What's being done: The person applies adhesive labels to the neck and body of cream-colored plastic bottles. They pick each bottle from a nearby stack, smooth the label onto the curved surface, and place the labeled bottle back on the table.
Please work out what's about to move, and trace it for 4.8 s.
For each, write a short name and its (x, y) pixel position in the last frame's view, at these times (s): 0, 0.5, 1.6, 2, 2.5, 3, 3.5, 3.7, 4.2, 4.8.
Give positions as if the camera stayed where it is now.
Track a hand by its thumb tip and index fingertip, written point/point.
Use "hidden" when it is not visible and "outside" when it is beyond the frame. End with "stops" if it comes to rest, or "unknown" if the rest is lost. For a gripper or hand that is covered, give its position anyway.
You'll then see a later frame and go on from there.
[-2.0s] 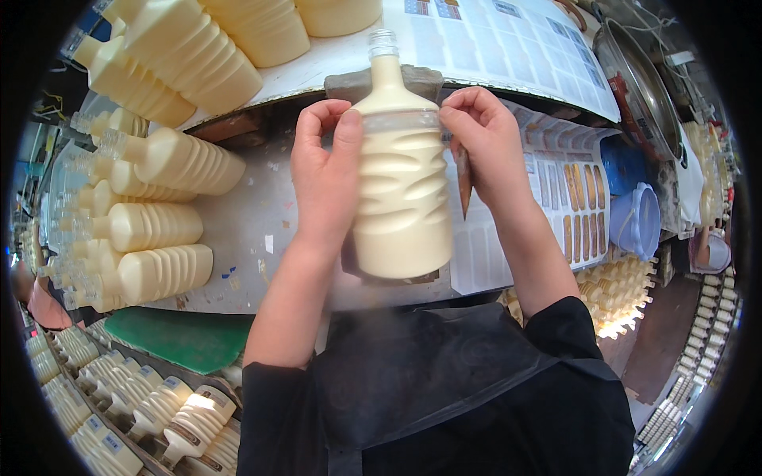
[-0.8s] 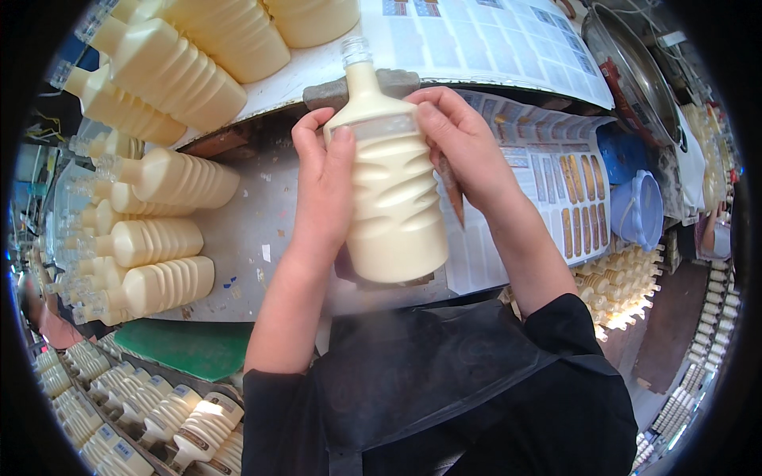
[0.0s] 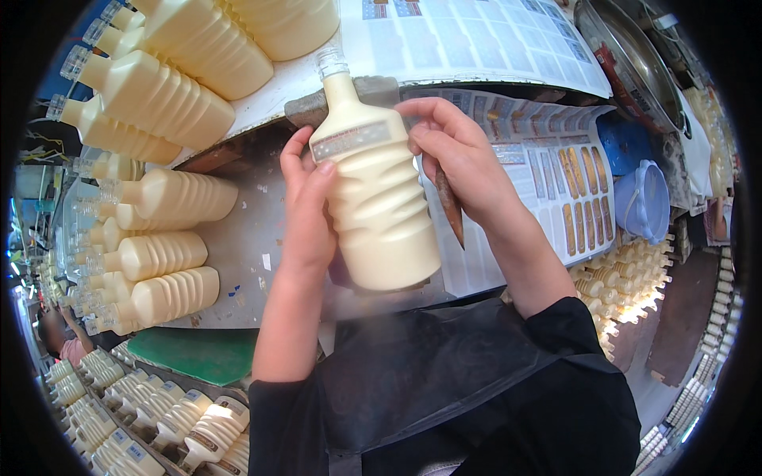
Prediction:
brown flat scraper: (450, 208) (455, 197) (436, 196) (455, 192) (441, 201) (449, 197) (448, 198) (448, 197) (449, 197) (459, 195)
silver strip label: (351, 140) (370, 131) (372, 129) (371, 133) (360, 135) stops
left hand: (331, 159)/(317, 130) (364, 164)/(319, 129) (375, 164)/(323, 130) (345, 152)/(327, 132) (318, 135)/(330, 130) (308, 134)/(323, 122) (316, 134)/(327, 123) (305, 140)/(320, 127) (339, 154)/(323, 129) (344, 168)/(314, 130)
right hand: (413, 129)/(395, 112) (412, 122)/(404, 113) (370, 128)/(402, 110) (402, 107)/(394, 115) (383, 121)/(386, 112) (390, 114)/(390, 112) (388, 117)/(393, 110) (389, 118)/(392, 111) (390, 119)/(392, 112) (413, 111)/(399, 110)

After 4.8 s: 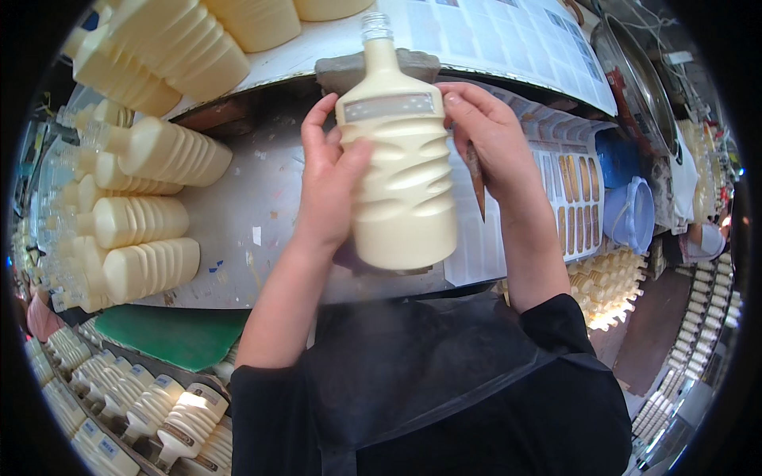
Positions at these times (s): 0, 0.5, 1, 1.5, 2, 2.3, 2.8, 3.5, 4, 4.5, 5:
brown flat scraper: (476, 182) (470, 197) (453, 193) (470, 190) (459, 194) (470, 195) (467, 185) (469, 179) (442, 126) (398, 112) (403, 78)
left hand: (367, 139)/(333, 98) (352, 126)/(323, 86) (376, 105)/(351, 86) (372, 107)/(347, 87) (371, 108)/(348, 86) (358, 105)/(344, 86) (316, 98)/(350, 89) (328, 96)/(359, 90) (349, 97)/(363, 90) (314, 92)/(370, 82) (306, 92)/(371, 83)
right hand: (445, 93)/(426, 90) (438, 105)/(425, 92) (414, 102)/(418, 92) (435, 101)/(422, 92) (428, 108)/(422, 93) (441, 106)/(429, 95) (436, 94)/(423, 88) (448, 86)/(432, 91) (450, 107)/(456, 80) (415, 152)/(401, 123) (392, 138)/(379, 117)

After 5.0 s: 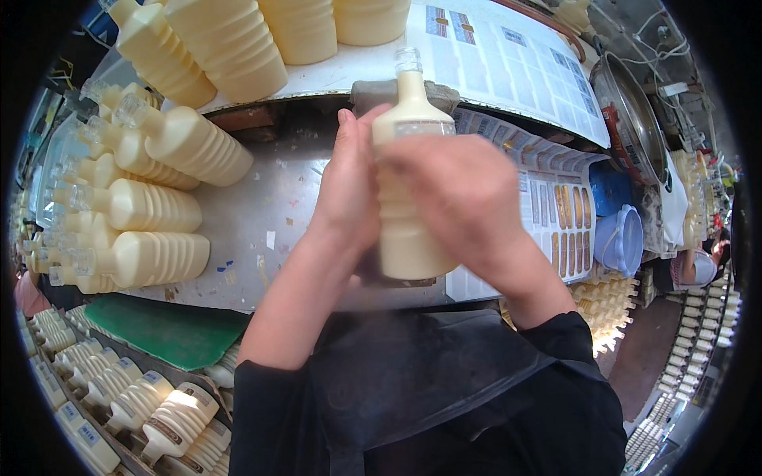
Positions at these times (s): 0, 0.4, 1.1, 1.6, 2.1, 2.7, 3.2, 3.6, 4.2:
cream ribbed bottle: (416, 187) (412, 185) (411, 185) (412, 195) (416, 182) (411, 182) (400, 180) (398, 183) (405, 177)
brown flat scraper: (429, 106) (432, 88) (465, 100) (371, 76) (468, 97) (424, 84) (505, 85) (509, 89) (512, 150)
silver strip label: (421, 129) (404, 132) (413, 131) (414, 130) (415, 128) (399, 130) (397, 130) (392, 137) (405, 126)
barcode label: (514, 36) (514, 36) (514, 36) (514, 36) (514, 36) (514, 36) (514, 36) (504, 42) (517, 100)
left hand: (342, 108)/(396, 108) (373, 110)/(390, 114) (376, 120)/(394, 122) (387, 144)/(379, 115) (416, 188)/(366, 123) (407, 182)/(364, 125) (397, 223)/(350, 163) (392, 231)/(348, 170) (394, 230)/(350, 176)
right hand: (420, 156)/(411, 137) (443, 91)/(457, 59) (469, 96)/(481, 70) (391, 88)/(395, 68) (470, 98)/(484, 71) (435, 91)/(440, 67) (511, 68)/(507, 60) (511, 63)/(505, 60) (518, 118)/(522, 112)

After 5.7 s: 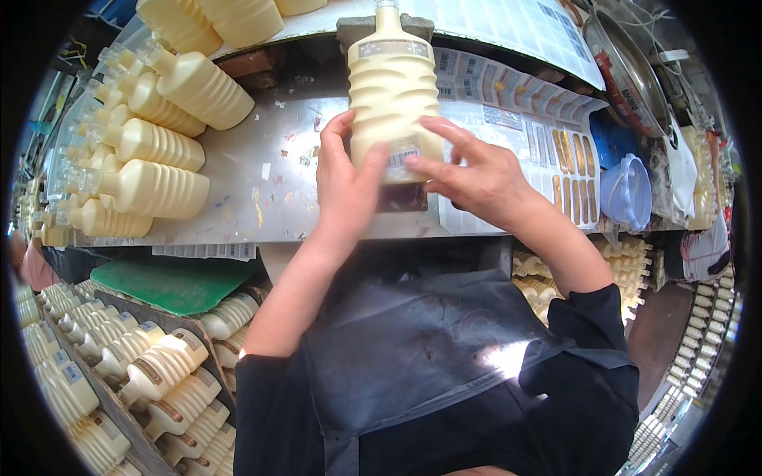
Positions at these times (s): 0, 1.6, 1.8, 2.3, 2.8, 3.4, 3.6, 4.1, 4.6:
brown flat scraper: hidden (449, 215) (446, 218) (443, 217) (442, 217) (442, 218) (442, 218) (430, 146) (430, 147)
left hand: (382, 144)/(349, 115) (385, 155)/(350, 118) (382, 158)/(351, 118) (390, 162)/(350, 120) (401, 165)/(350, 118) (402, 164)/(351, 120) (401, 163)/(351, 120) (398, 163)/(350, 119) (363, 140)/(348, 116)
right hand: (437, 175)/(420, 164) (419, 151)/(439, 127) (418, 154)/(440, 127) (414, 158)/(442, 128) (415, 153)/(442, 127) (415, 152)/(442, 127) (417, 155)/(443, 130) (440, 135)/(438, 114) (435, 163)/(439, 129)

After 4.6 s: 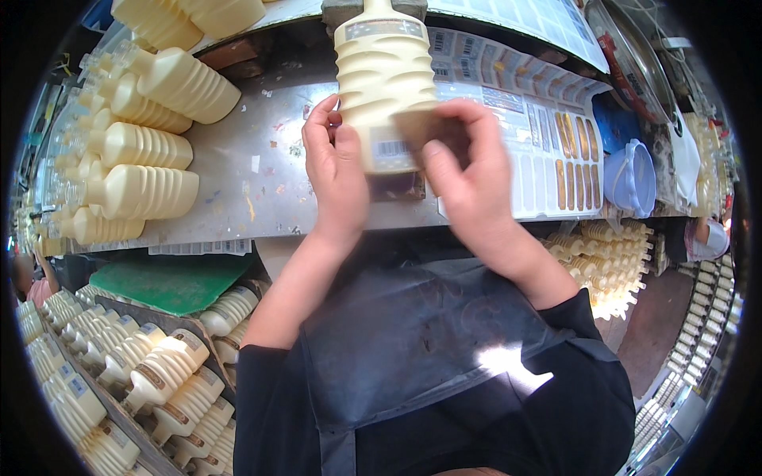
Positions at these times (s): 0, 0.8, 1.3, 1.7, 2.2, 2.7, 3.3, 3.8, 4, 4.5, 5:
brown flat scraper: (426, 133) (433, 210) (441, 195) (441, 197) (447, 203) (439, 203) (411, 147) (374, 145) (399, 170) (432, 146) (449, 117)
barcode label: (391, 146) (392, 144) (395, 145) (393, 146) (390, 144) (391, 140) (382, 137) (395, 129) (392, 135) (390, 143) (386, 150)
left hand: (354, 128)/(338, 102) (383, 160)/(339, 114) (375, 130)/(337, 101) (377, 135)/(336, 104) (381, 155)/(336, 114) (366, 144)/(337, 112) (368, 151)/(341, 118) (326, 146)/(337, 118) (328, 144)/(338, 120) (386, 141)/(333, 108) (386, 177)/(332, 112)
right hand: (433, 150)/(436, 114) (413, 157)/(441, 100) (408, 129)/(428, 108) (409, 134)/(427, 111) (409, 150)/(420, 120) (403, 156)/(428, 106) (425, 138)/(421, 111) (396, 188)/(374, 169) (400, 167)/(397, 145) (433, 139)/(445, 116) (439, 127)/(441, 104)

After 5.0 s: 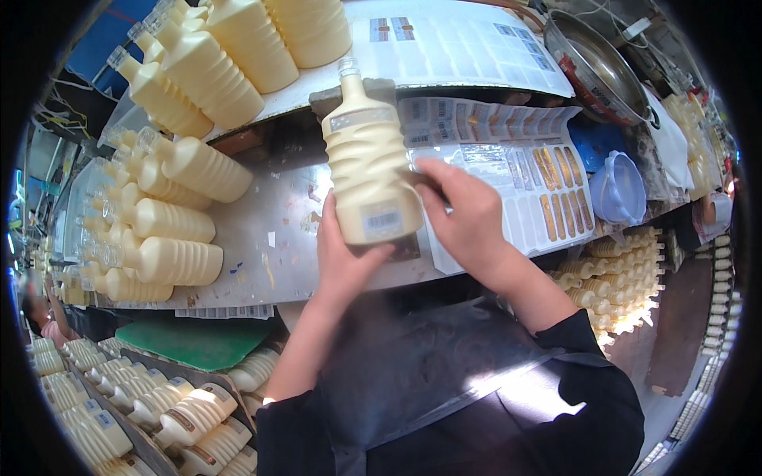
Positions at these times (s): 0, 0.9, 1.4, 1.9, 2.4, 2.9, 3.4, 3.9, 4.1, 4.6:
brown flat scraper: (425, 186) (510, 230) (510, 259) (508, 287) (533, 284) (532, 250) (423, 162) (417, 168) (429, 154) (414, 173)
gold strip label: (549, 218) (549, 218) (543, 216) (508, 222) (517, 233) (515, 218) (365, 122) stops
left hand: (384, 243)/(332, 191) (366, 230)/(334, 188) (385, 224)/(324, 182) (380, 222)/(327, 181) (378, 228)/(332, 188) (383, 236)/(337, 188) (320, 114)/(327, 113) (329, 117)/(330, 121) (326, 116)/(324, 116) (346, 114)/(335, 111)
right hand: (419, 195)/(416, 176) (508, 189)/(506, 193) (539, 255)/(544, 235) (516, 247)/(506, 226) (535, 249)/(539, 260) (519, 210)/(518, 220) (383, 109)/(388, 118) (384, 117)/(394, 122) (396, 102)/(395, 103) (378, 114)/(387, 111)

